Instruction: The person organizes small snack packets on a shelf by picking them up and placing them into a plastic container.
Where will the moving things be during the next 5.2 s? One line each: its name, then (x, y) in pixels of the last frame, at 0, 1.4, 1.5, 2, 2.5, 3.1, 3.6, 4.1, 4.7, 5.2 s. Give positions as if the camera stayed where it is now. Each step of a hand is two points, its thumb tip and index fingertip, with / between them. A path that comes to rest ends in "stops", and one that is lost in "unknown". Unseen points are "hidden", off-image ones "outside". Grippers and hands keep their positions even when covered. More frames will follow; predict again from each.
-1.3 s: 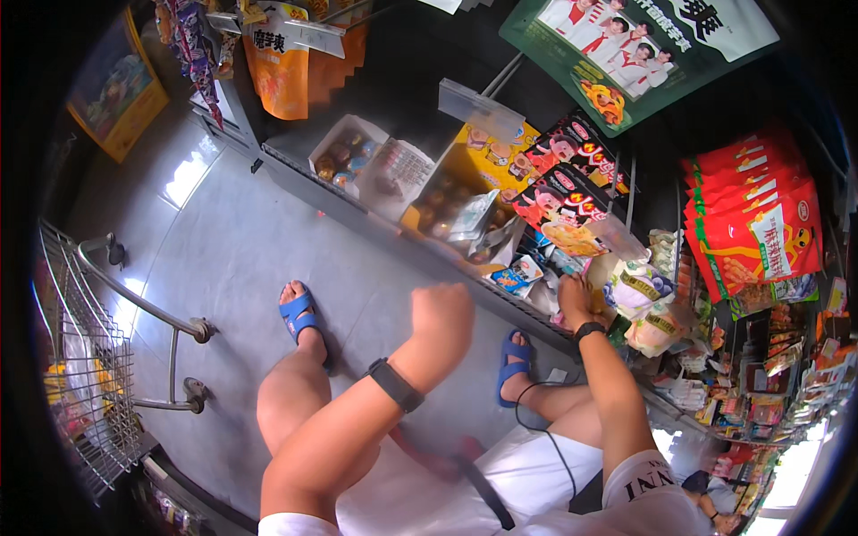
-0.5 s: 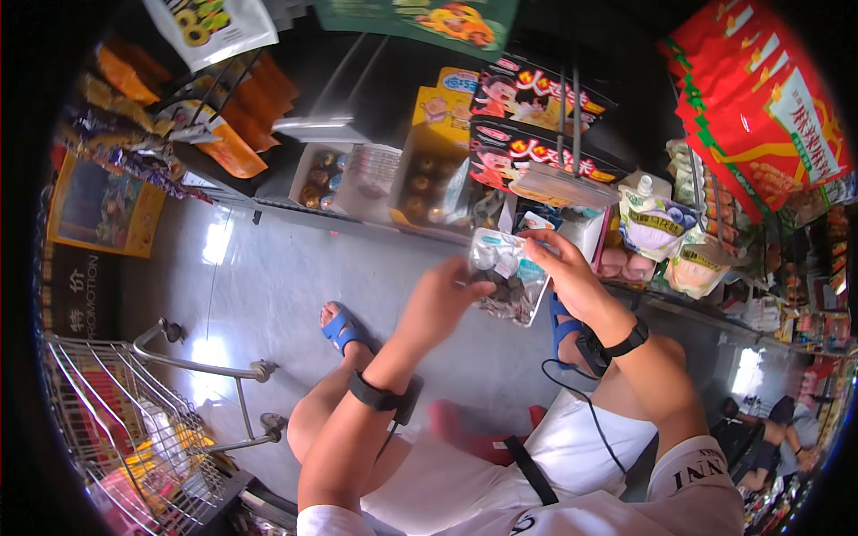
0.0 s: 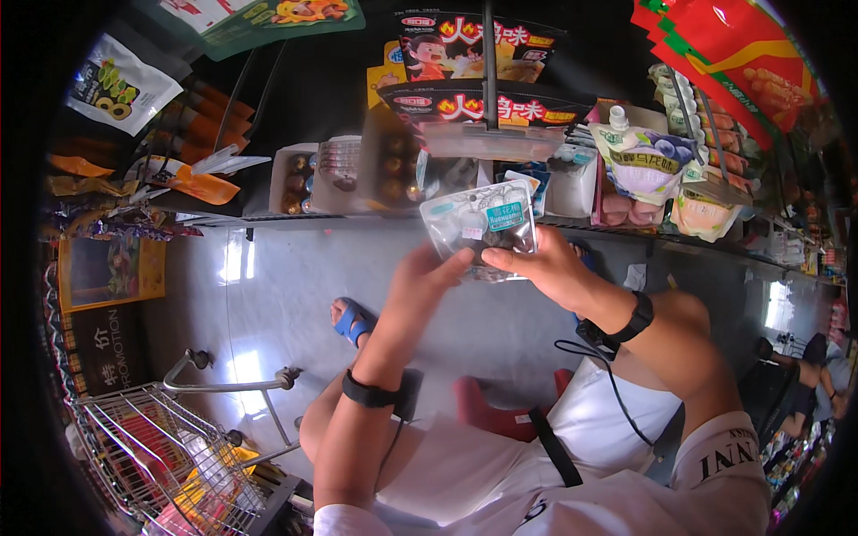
clear plum snack packet with teal label: (480, 230) (463, 233) (464, 238) (461, 252) (456, 225) (453, 223) (457, 217) (454, 217) (447, 226) (442, 233)
left hand: (467, 250)/(466, 238) (453, 246)/(456, 251) (451, 244)/(456, 249) (460, 249)/(464, 239) (428, 234)/(436, 232) (440, 247)/(440, 243) (451, 258)/(447, 240) (451, 264)/(447, 238) (450, 255)/(441, 246) (431, 235)/(437, 227)
right hand: (491, 253)/(483, 235) (488, 249)/(480, 241) (488, 249)/(480, 239) (489, 262)/(475, 249) (500, 231)/(489, 242) (509, 221)/(488, 232) (517, 214)/(496, 227) (516, 214)/(497, 230) (506, 228)/(490, 245) (500, 234)/(489, 251)

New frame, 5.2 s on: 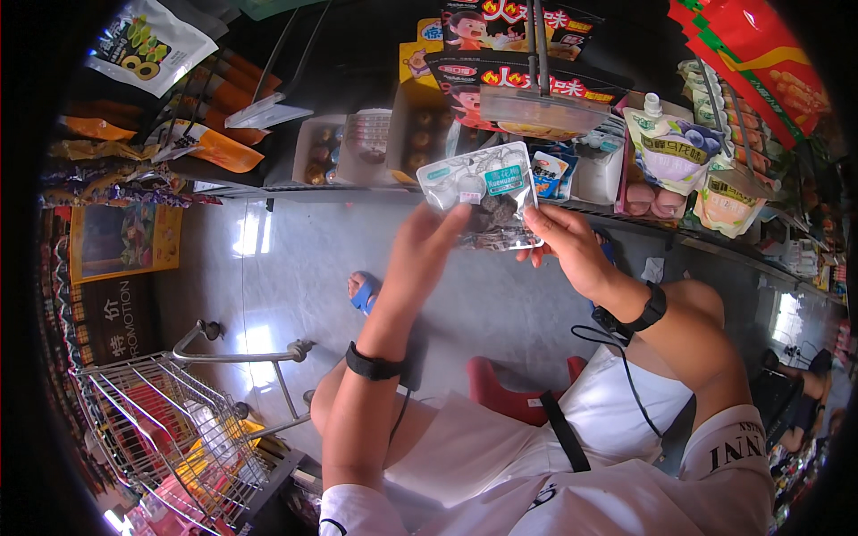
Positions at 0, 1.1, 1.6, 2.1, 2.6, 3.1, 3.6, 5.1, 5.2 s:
clear plum snack packet with teal label: (481, 197) (454, 198) (430, 143) (434, 151) stops
clear plum snack packet with teal label: hidden hidden hidden hidden hidden hidden (584, 177) (466, 168) (466, 169)
left hand: (463, 204)/(467, 198) (481, 274)/(479, 263) (490, 283)/(488, 266) (488, 274)/(487, 265) (496, 285)/(483, 267) (494, 284)/(481, 265) (501, 261)/(493, 250) (474, 196)/(470, 187) (474, 197)/(470, 189)
right hand: (531, 208)/(518, 225) (478, 189)/(476, 182) (450, 126)/(453, 94) (454, 176)/(455, 166) (595, 174)/(600, 166) (599, 164)/(598, 150) (599, 178)/(607, 171) (506, 174)/(504, 182) (505, 174)/(504, 183)

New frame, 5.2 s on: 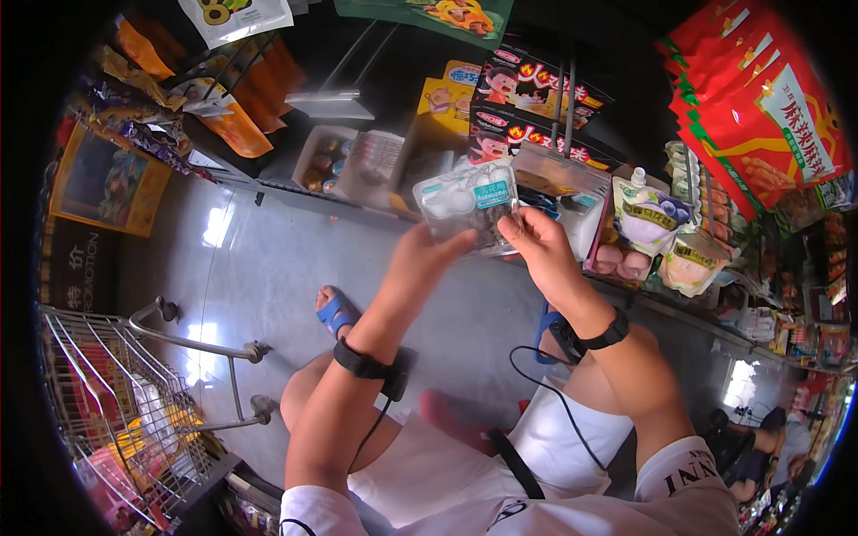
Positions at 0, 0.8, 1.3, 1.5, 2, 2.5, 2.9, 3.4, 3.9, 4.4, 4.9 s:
clear plum snack packet with teal label: (468, 205) (472, 210) (471, 212) (485, 218) (482, 239) (456, 252) (435, 194) (447, 174) (426, 181) stops
left hand: (471, 232)/(466, 224) (471, 228)/(461, 224) (470, 227)/(458, 231) (481, 237)/(464, 240) (463, 254)/(453, 240) (451, 257)/(442, 246) (436, 279)/(432, 260) (448, 307)/(446, 292) (468, 312)/(469, 302) (480, 314)/(481, 302) (478, 308)/(479, 299)
right hand: (504, 216)/(500, 224) (505, 213)/(497, 216) (503, 219)/(498, 223) (504, 213)/(500, 211) (515, 216)/(521, 199) (467, 229)/(462, 237) (452, 183)/(461, 167) (466, 162)/(468, 148) (504, 210)/(503, 199) (578, 221)/(586, 190) (584, 213)/(596, 179)

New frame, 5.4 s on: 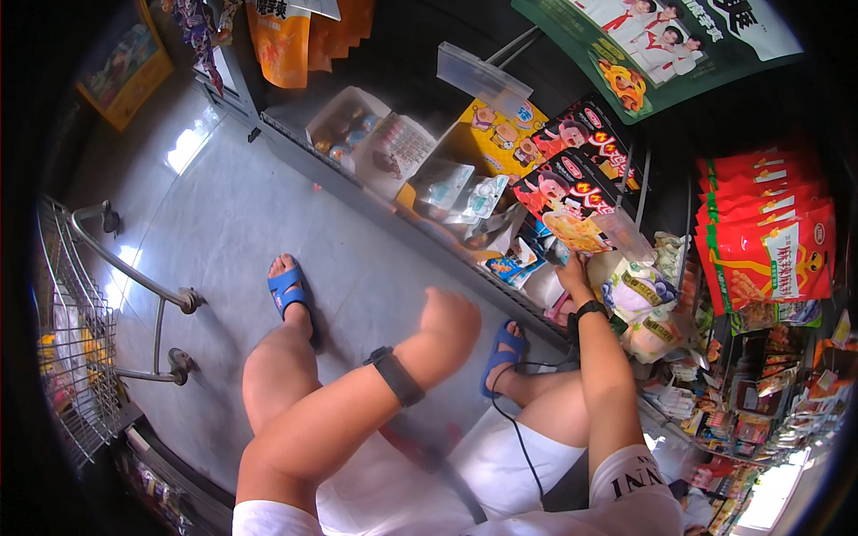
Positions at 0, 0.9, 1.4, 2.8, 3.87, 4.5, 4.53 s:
clear plum snack packet with teal label: (556, 252) (546, 280) (529, 302) hidden hidden hidden hidden
left hand: (455, 327)/(459, 315) (466, 319)/(468, 307) (507, 300)/(497, 267) (466, 354)/(477, 343) stops
right hand: (553, 265)/(572, 240) (555, 284)/(557, 287) (552, 284)/(551, 299) (511, 269)/(512, 259) (519, 269)/(523, 251) (513, 262)/(542, 229) (514, 263)/(542, 229)

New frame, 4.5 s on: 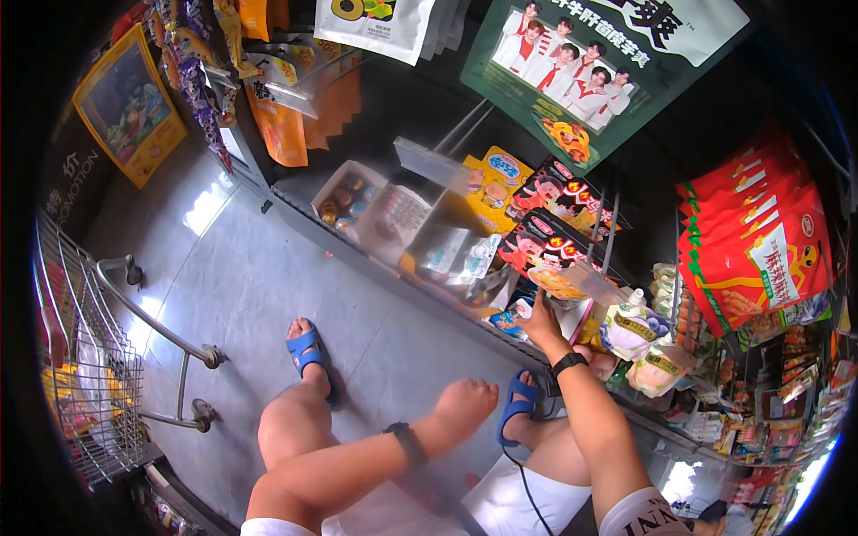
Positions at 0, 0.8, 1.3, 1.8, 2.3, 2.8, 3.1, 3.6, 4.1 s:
clear plum snack packet with teal label: hidden (506, 332) (512, 325) (515, 327) (500, 314) (498, 316) (503, 313) (477, 332) (496, 308)
left hand: (472, 405)/(481, 395) (495, 338)/(484, 327) (495, 336)/(491, 324) (500, 338)/(495, 326) (486, 317)/(484, 315) (502, 335)/(497, 315) (497, 333)/(489, 317) (480, 353)/(470, 341) (468, 345)/(465, 332)
right hand: (515, 316)/(540, 280) (531, 323)/(530, 306) (528, 338)/(522, 329) (536, 340)/(528, 335) (525, 339)/(520, 329) (524, 338)/(516, 329) (530, 334)/(522, 325) (489, 348)/(492, 331) (512, 323)/(511, 308)

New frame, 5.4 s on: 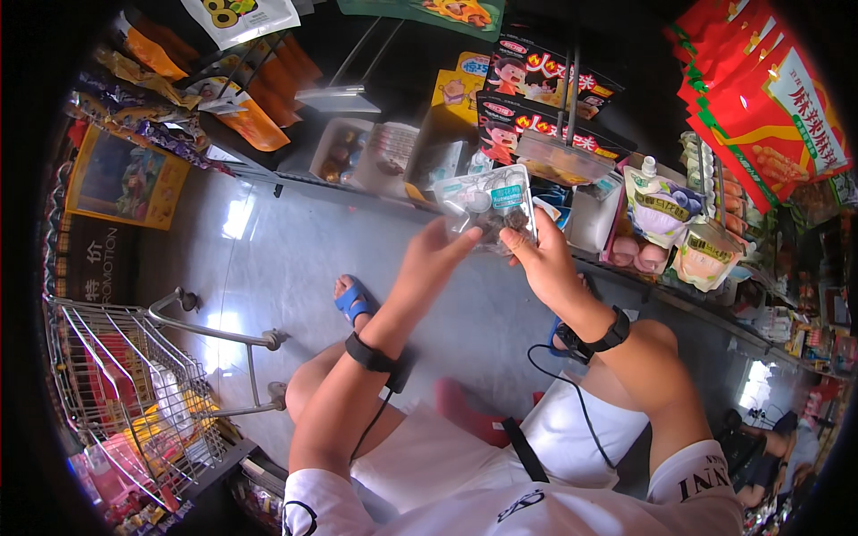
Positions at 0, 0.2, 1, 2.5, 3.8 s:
left hand: (473, 234)/(467, 223) (473, 234)/(466, 219) (470, 227)/(464, 216) (477, 245)/(470, 228) (435, 212)/(454, 222)
right hand: (504, 227)/(507, 213) (500, 232)/(503, 216) (496, 230)/(498, 215) (488, 243)/(492, 213) (508, 216)/(510, 209)

